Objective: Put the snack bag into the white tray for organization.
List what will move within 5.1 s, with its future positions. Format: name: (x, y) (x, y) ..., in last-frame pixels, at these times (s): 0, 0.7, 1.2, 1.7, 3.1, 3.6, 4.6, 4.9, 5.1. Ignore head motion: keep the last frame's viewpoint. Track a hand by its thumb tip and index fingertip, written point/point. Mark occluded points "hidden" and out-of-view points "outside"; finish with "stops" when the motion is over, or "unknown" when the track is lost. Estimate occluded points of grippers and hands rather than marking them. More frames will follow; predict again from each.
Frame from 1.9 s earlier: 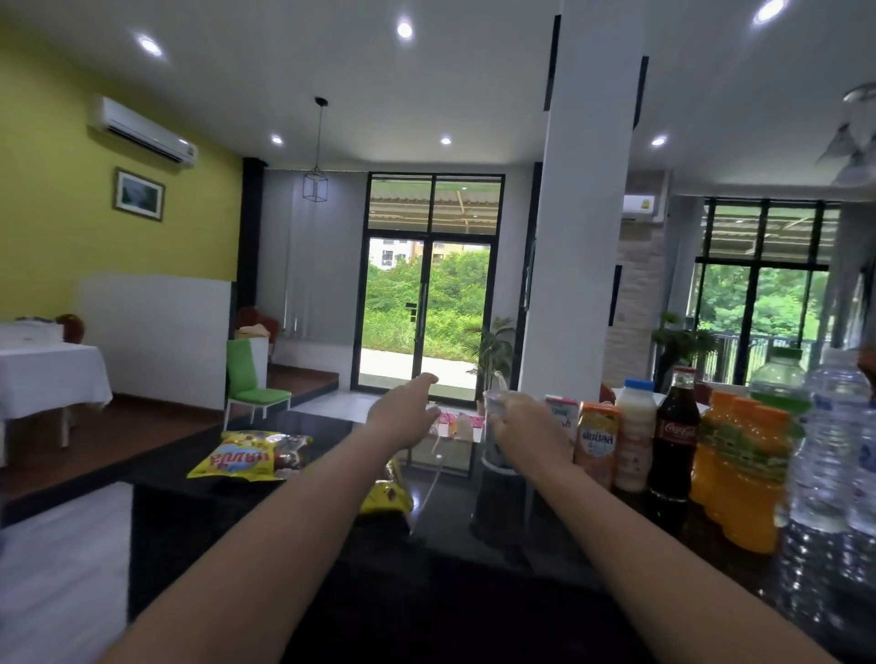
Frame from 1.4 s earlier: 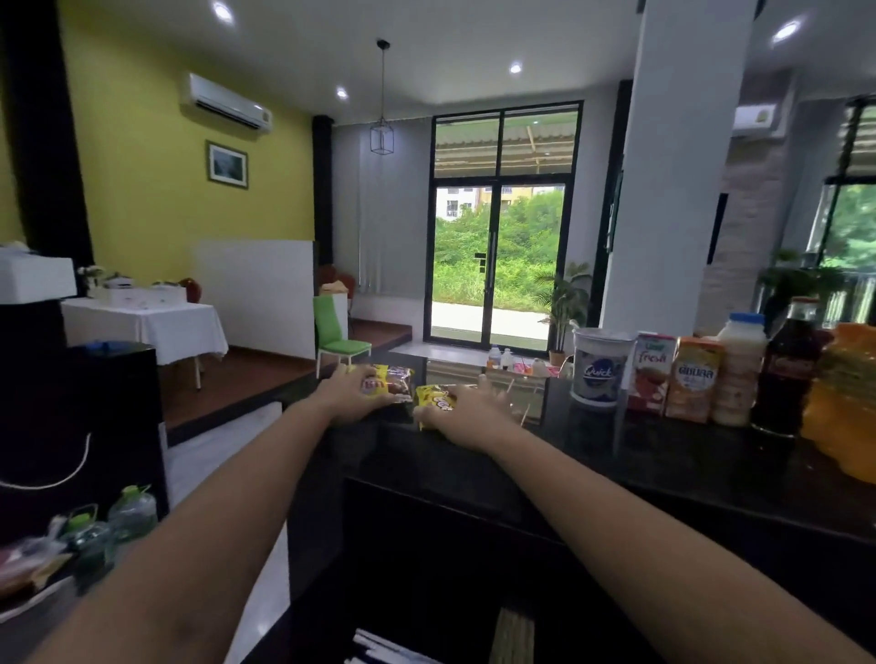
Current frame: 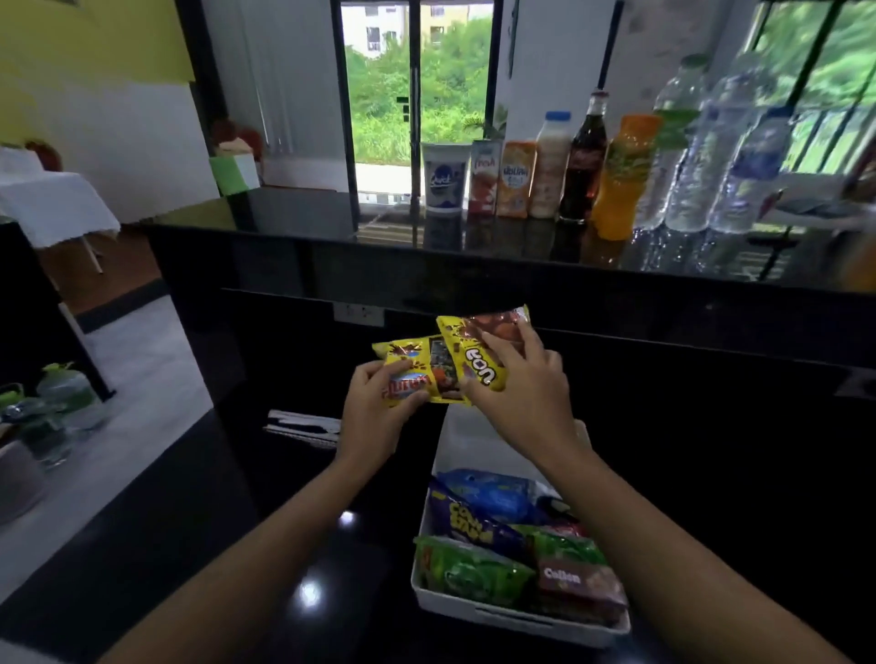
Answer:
yellow snack bag with red lettering: (418, 371) (488, 517) (475, 505) stops
yellow and brown snack bag: (482, 348) (554, 541) (574, 545) stops
long blue cookie pack: (486, 481) (486, 481) (486, 481) (509, 487) (509, 496) (506, 464) (498, 443) stops
small white snack packet: (550, 501) (550, 501) (556, 493) (553, 500) (517, 478) (536, 435) (551, 436) stops
blue snack bag: (490, 500) (490, 500) (490, 500) (490, 500) (490, 500) (490, 500) (490, 500) (508, 507) (504, 500)
red snack packet: (564, 530) hidden hidden hidden hidden hidden hidden (533, 512) (534, 515)
left hand: (427, 399)/(413, 369) (485, 525)/(477, 497) (507, 458)/(491, 459) (482, 477)/(481, 464) (477, 494)/(475, 474) (477, 456)/(481, 436) (509, 486)/(501, 465) (495, 512)/(491, 483) (487, 501)/(478, 482)
right hand: (471, 382)/(490, 336) (540, 547)/(549, 516) (545, 496)/(556, 476) (561, 494)/(562, 486) (518, 477)/(530, 461) (553, 443)/(545, 434) (543, 492)/(548, 485) (535, 535)/(547, 517) (542, 528)/(551, 511)

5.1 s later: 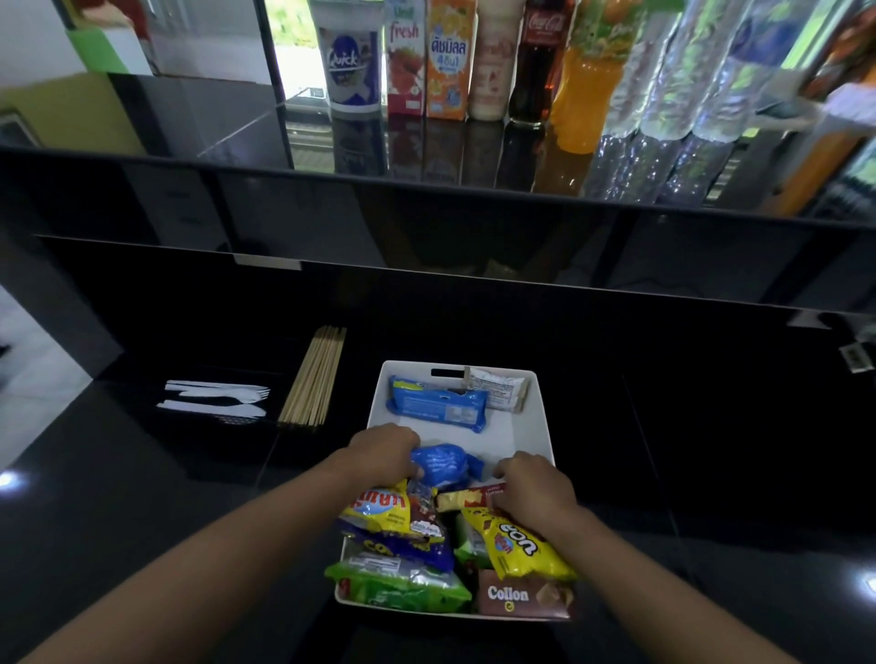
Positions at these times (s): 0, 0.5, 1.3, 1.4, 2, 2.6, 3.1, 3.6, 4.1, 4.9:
yellow snack bag with red lettering: (391, 509) (391, 509) (391, 509) (391, 509) (391, 509) (391, 509) (391, 509) (391, 509) (391, 509) (413, 493)
yellow and brown snack bag: (517, 545) (517, 545) (517, 545) (517, 545) (517, 545) (517, 545) (517, 545) (517, 545) (517, 545) (490, 497)
blue snack bag: (443, 465) (436, 443) (442, 426) (449, 442) (447, 447) (445, 422) (445, 419) (447, 411) (447, 423) (476, 454)
red snack packet: (472, 497) (466, 486) (487, 420) (487, 417) (486, 416) (493, 418) (493, 423) (492, 414) (494, 423) (509, 432)
left hand: (424, 470)/(415, 446) (420, 443)/(410, 432) (421, 429)/(416, 420) (420, 448)/(418, 431) (407, 464)/(418, 410) (384, 463)/(399, 418) (388, 461)/(402, 415) (394, 458)/(405, 412) (396, 437)/(406, 396) (397, 494)/(412, 459)
right hand: (484, 493)/(494, 470) (487, 486)/(498, 467) (503, 433)/(511, 397) (505, 428)/(511, 398) (519, 422)/(507, 396) (494, 425)/(491, 395) (500, 423)/(486, 403) (494, 423)/(489, 389) (503, 422)/(490, 396) (499, 495)/(480, 467)

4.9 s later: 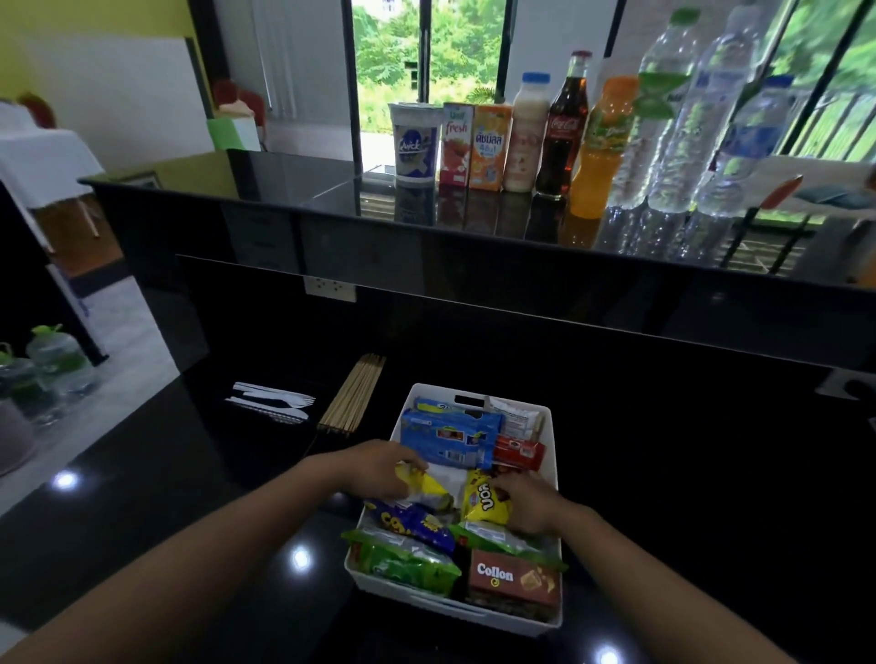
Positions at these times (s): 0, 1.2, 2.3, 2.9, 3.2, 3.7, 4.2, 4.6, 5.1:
yellow snack bag with red lettering: (422, 486) (431, 458) (410, 476) (433, 462) (437, 457) (447, 451) (444, 453) (451, 445) (450, 443)
yellow and brown snack bag: (489, 500) (501, 445) (491, 463) (505, 450) (503, 461) (497, 456) (493, 457) (496, 456) (498, 451)
left hand: (409, 490)/(426, 464) (414, 445)/(410, 432) (398, 474)/(402, 422) (417, 472)/(427, 424) (412, 485)/(418, 429) (409, 479)/(434, 431) (416, 476)/(434, 429) (421, 481)/(431, 430) (433, 453)/(443, 394)
right hand: (502, 513)/(488, 488) (521, 439)/(515, 433) (507, 454)/(512, 424) (526, 427)/(515, 409) (524, 441)/(509, 424) (498, 455)/(495, 422) (493, 453)/(486, 425) (510, 482)/(501, 453) (508, 461)/(499, 422)

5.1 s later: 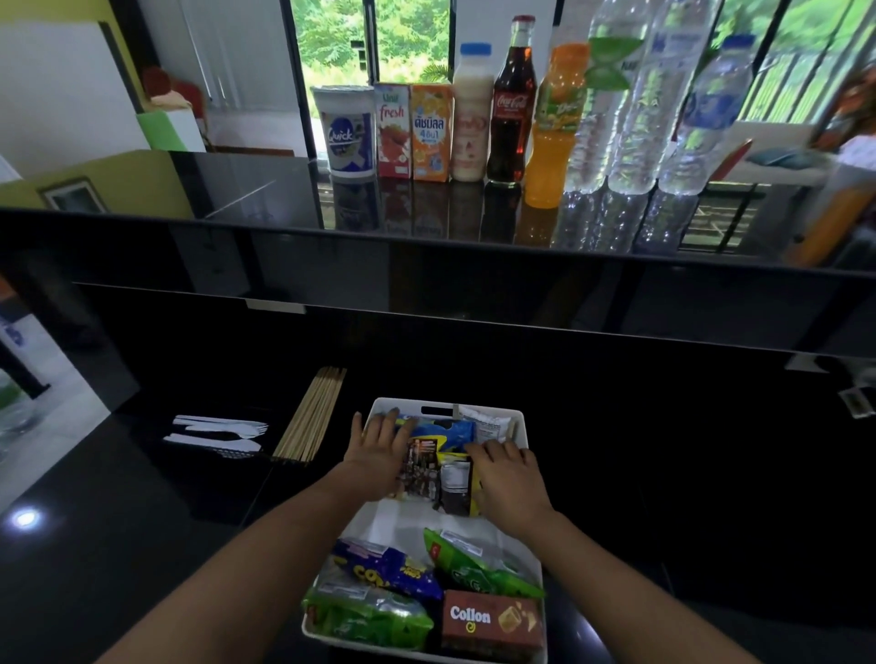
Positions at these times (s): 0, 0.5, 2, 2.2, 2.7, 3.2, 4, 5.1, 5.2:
yellow snack bag with red lettering: (416, 468) (410, 488) (400, 474) (400, 474) (400, 474) (400, 474) (405, 457) (411, 491) (410, 496)
yellow and brown snack bag: (465, 483) (460, 510) (465, 493) (465, 493) (465, 493) (465, 493) (482, 466) (483, 514) (484, 519)
purple snack bag: (386, 570) (386, 570) (416, 529) (426, 532) (425, 540) (395, 515) (411, 501) (411, 521) (409, 525)
green and silver snack bag: (480, 565) (480, 565) (483, 538) (485, 541) (476, 519) (464, 506) (471, 502) (474, 538) (474, 541)
left hand: (401, 475)/(407, 409) (394, 484)/(400, 412) (391, 488)/(396, 470) (394, 477)/(405, 482) (393, 511)/(393, 485) (374, 492)/(393, 449) (384, 507)/(415, 438) (389, 518)/(392, 431) (387, 520)/(384, 433)
right hand: (482, 478)/(469, 436) (474, 486)/(468, 432) (474, 479)/(469, 467) (484, 481)/(469, 493) (489, 482)/(480, 470) (484, 479)/(477, 458) (487, 492)/(487, 449) (482, 509)/(487, 453) (486, 513)/(488, 458)

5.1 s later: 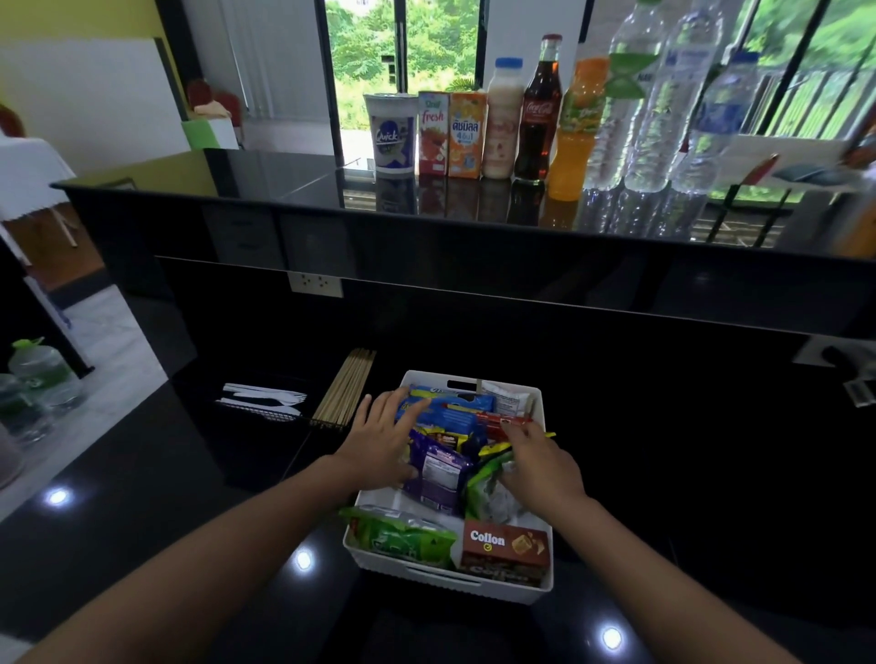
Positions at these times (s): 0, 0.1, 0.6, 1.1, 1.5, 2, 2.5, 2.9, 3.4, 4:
yellow snack bag with red lettering: (441, 435) (441, 440) (429, 456) (441, 416) (441, 419) (441, 421) (440, 421) (445, 418) (430, 414) (430, 414)
yellow and brown snack bag: (505, 445) (506, 450) (510, 453) (515, 401) (519, 391) (508, 393) (497, 404) (497, 406) (501, 416) outside
green and silver snack bag: (493, 489) (493, 491) (493, 490) (501, 460) (501, 479) stops
left hand: (417, 471)/(421, 395) (415, 472)/(415, 396) (408, 479)/(414, 430) (420, 443)/(420, 407) (421, 443)/(417, 416) (420, 425)/(416, 428) (416, 422)/(414, 423) (421, 417)/(421, 405) (403, 427)/(391, 404) (400, 466)/(406, 462)
right hand: (501, 464)/(507, 417) (504, 468)/(507, 421) (510, 480)/(501, 447) (513, 433)/(516, 421) (507, 440)/(508, 437) (494, 415)/(497, 402) (515, 426)/(504, 403) (512, 420)/(506, 400) (509, 424)/(529, 401) (514, 471)/(523, 469)

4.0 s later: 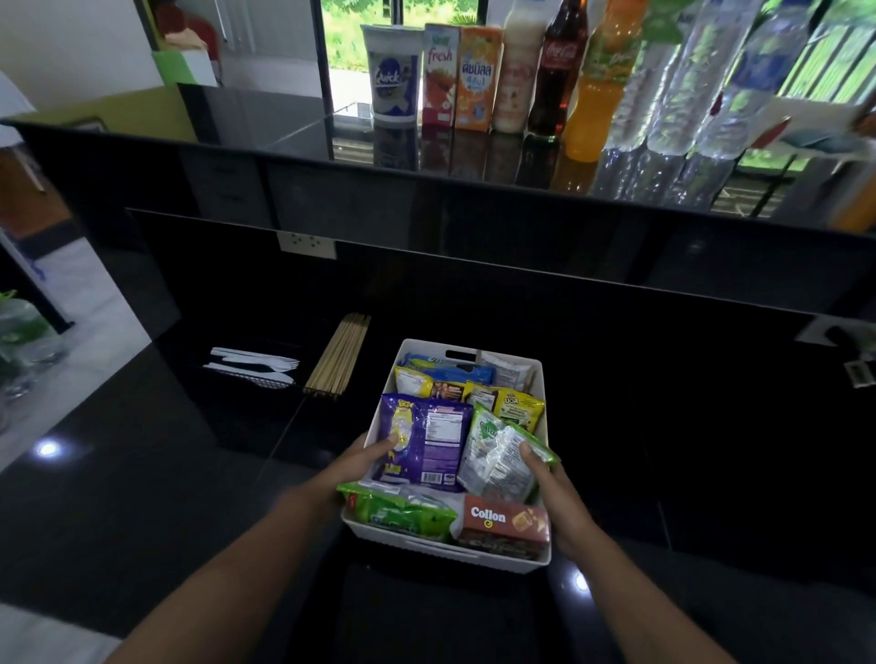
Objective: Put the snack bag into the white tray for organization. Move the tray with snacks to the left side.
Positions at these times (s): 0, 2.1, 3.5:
white plastic tray: (456, 455) outside (241, 108)
left hand: (398, 439)/(403, 434) outside (130, 53)/(124, 56)
right hand: (515, 448)/(521, 443) outside/(99, 40) (313, 63)/(321, 84)

